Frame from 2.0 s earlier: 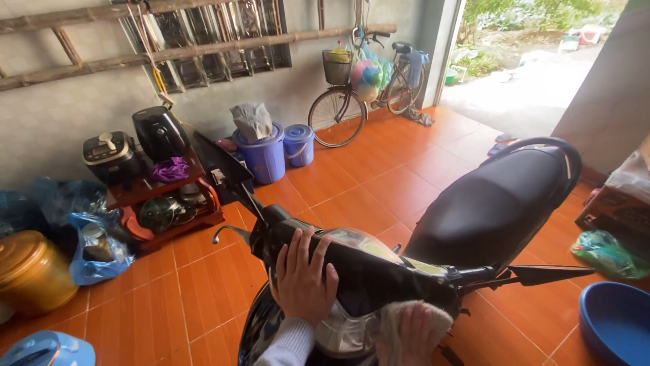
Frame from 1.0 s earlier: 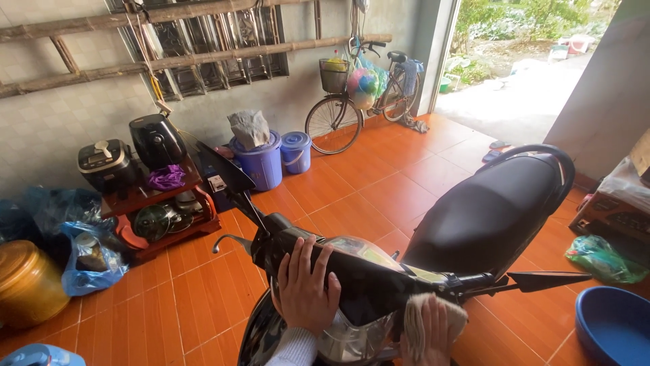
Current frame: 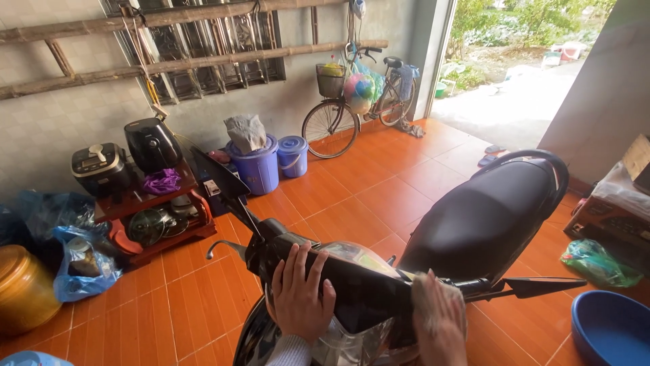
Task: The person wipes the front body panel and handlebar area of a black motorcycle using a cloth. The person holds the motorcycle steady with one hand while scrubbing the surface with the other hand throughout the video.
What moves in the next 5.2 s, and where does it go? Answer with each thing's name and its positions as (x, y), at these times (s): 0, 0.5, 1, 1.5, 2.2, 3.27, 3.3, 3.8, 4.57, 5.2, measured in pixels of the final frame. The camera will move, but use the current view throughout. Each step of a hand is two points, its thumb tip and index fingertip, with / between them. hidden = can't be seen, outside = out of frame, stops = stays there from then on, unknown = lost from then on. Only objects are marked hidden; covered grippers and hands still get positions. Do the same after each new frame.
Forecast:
beige wiping cloth: (437, 303) (406, 288) (413, 288) (440, 294) (428, 328) (438, 312) (441, 306) (430, 307) (347, 293) (379, 302)
left hand: (327, 279)/(325, 251) (328, 276)/(326, 250) (329, 277)/(327, 250) (328, 277)/(327, 249) (329, 276)/(327, 249) (329, 278)/(328, 250) (329, 278)/(328, 250) (332, 281)/(329, 252) (366, 290)/(376, 251) (402, 320)/(416, 301)
right hand: (422, 311)/(420, 283) (382, 301)/(389, 265) (395, 304)/(397, 269) (430, 316)/(425, 277) (403, 333)/(424, 304) (414, 316)/(429, 289) (416, 311)/(430, 284) (427, 314)/(419, 282) (398, 328)/(427, 275) (388, 347)/(421, 281)

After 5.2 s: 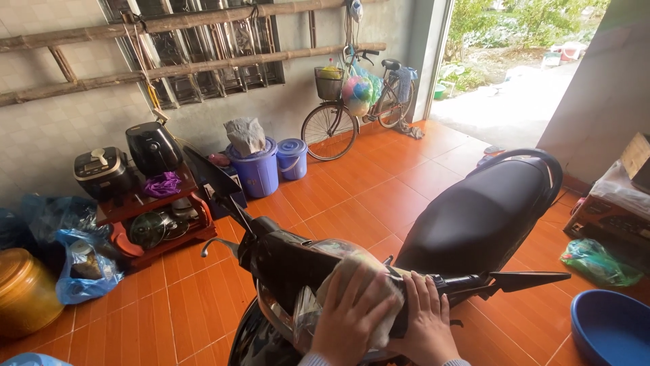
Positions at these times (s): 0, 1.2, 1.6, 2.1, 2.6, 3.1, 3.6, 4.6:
beige wiping cloth: (362, 295) (356, 303) (344, 315) (347, 307) (366, 300) (381, 278) (329, 258) (388, 261)
left hand: (383, 312)/(397, 293) (380, 324)/(393, 299) (374, 338)/(380, 305) (378, 331)/(379, 297) (384, 324)/(400, 292) (401, 290)/(401, 276) (366, 261)/(353, 258) (416, 268)/(396, 277)
right hand: (377, 342)/(409, 277) (379, 337)/(402, 268) (373, 331)/(394, 269) (373, 336)/(395, 269) (393, 327)/(395, 271) (378, 326)/(404, 268) (368, 338)/(406, 267) (369, 338)/(414, 272)

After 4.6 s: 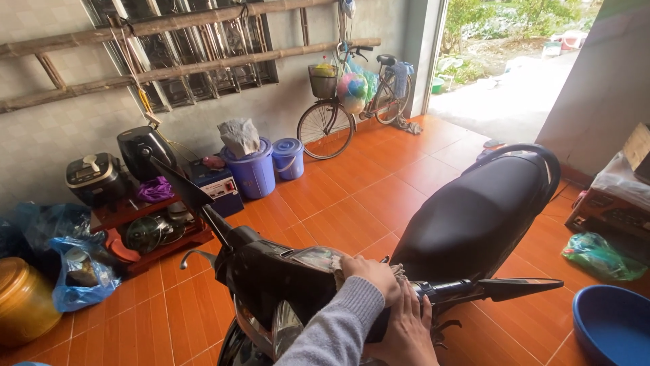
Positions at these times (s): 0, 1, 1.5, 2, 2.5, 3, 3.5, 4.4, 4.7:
beige wiping cloth: (370, 273) (333, 265) (300, 246) (223, 240) (239, 257) (190, 251) (243, 265) (257, 294) (255, 299)
left hand: (397, 281)/(378, 290) (332, 268)/(340, 265) (301, 250)/(295, 258) (238, 244)/(247, 233) (264, 261)/(262, 247) (187, 257)/(204, 277) (273, 276)/(269, 247) (279, 309)/(280, 271) (284, 315)/(279, 276)
right hand: (355, 351)/(399, 281) (352, 353)/(400, 271) (354, 353)/(398, 273) (354, 352)/(395, 277) (354, 352)/(393, 276) (353, 353)/(391, 277) (355, 351)/(392, 277) (340, 358)/(372, 276) (340, 359)/(370, 277)

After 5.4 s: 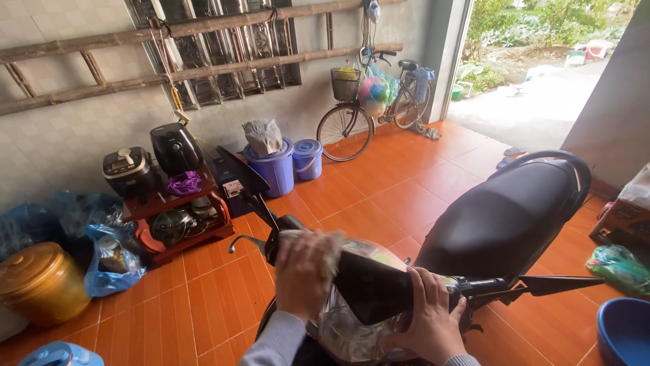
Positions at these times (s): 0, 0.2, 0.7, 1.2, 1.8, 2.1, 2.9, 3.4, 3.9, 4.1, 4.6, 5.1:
beige wiping cloth: (309, 253) (358, 287) (371, 305) (371, 302) (361, 289) (348, 288) (301, 250) (300, 255) (289, 254) (297, 276) (279, 299) (280, 315)
left hand: (337, 263)/(335, 240) (374, 305)/(375, 269) (403, 338)/(408, 300) (407, 337)/(413, 301) (389, 316)/(394, 282) (368, 301)/(375, 268) (330, 256)/(324, 230) (327, 267)/(322, 236) (318, 259)/(310, 233) (321, 285)/(312, 255) (289, 293)/(274, 288) (272, 295)/(271, 279)
right hand: (380, 346)/(410, 271) (380, 344)/(409, 270) (399, 325)/(411, 270) (401, 331)/(412, 269) (381, 341)/(414, 269) (378, 342)/(413, 269) stops

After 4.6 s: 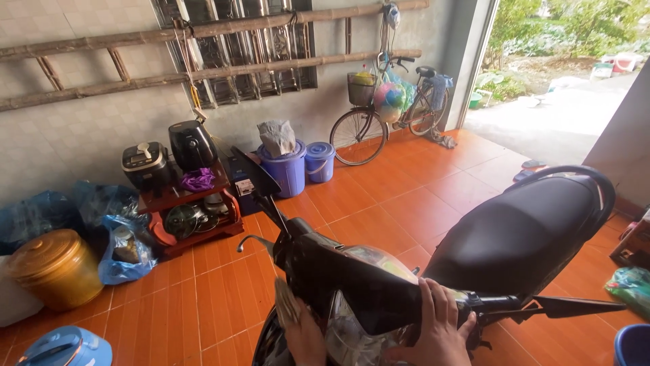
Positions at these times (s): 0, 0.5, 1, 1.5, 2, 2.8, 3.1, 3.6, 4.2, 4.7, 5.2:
beige wiping cloth: (287, 303) (288, 320) (305, 265) (320, 239) (331, 262) (383, 315) (415, 311) (350, 303) (320, 312) (314, 294) (312, 295)
left hand: (298, 298)/(283, 291) (282, 299)/(281, 283) (332, 276)/(320, 245) (352, 243)/(333, 242) (353, 279)/(361, 251) (413, 353)/(427, 320) outside/(447, 305) (370, 321)/(369, 281) (353, 332)/(339, 289) (346, 318)/(332, 277) (332, 311)/(327, 276)
right hand: (385, 359)/(423, 281) (384, 358)/(424, 282) (384, 359)/(423, 283) (387, 358)/(424, 283) (389, 361)/(427, 284) (418, 363)/(443, 294) (422, 362)/(446, 297) (417, 364)/(443, 295) (410, 365)/(444, 295) (411, 364)/(443, 295) (416, 364)/(444, 297)

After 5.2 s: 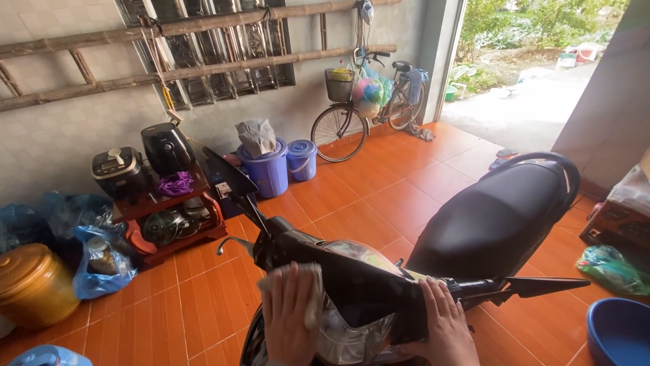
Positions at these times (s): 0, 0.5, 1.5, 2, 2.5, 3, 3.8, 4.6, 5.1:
beige wiping cloth: (294, 290) (340, 298) (289, 258) (309, 267) (389, 323) (461, 284) (428, 314) (440, 278) (442, 291)
left hand: (315, 303)/(307, 269) (356, 320)/(367, 283) (307, 271)/(295, 239) (339, 276)/(331, 241) (413, 350)/(393, 316) (326, 274)/(322, 249) stops
right hand: (400, 348)/(423, 281) (401, 349)/(423, 280) (400, 347)/(424, 280) (401, 348)/(424, 280) (404, 340)/(403, 311) (448, 292)/(450, 264) (404, 324)/(415, 295) (420, 276)/(404, 264) (419, 298)/(433, 272)

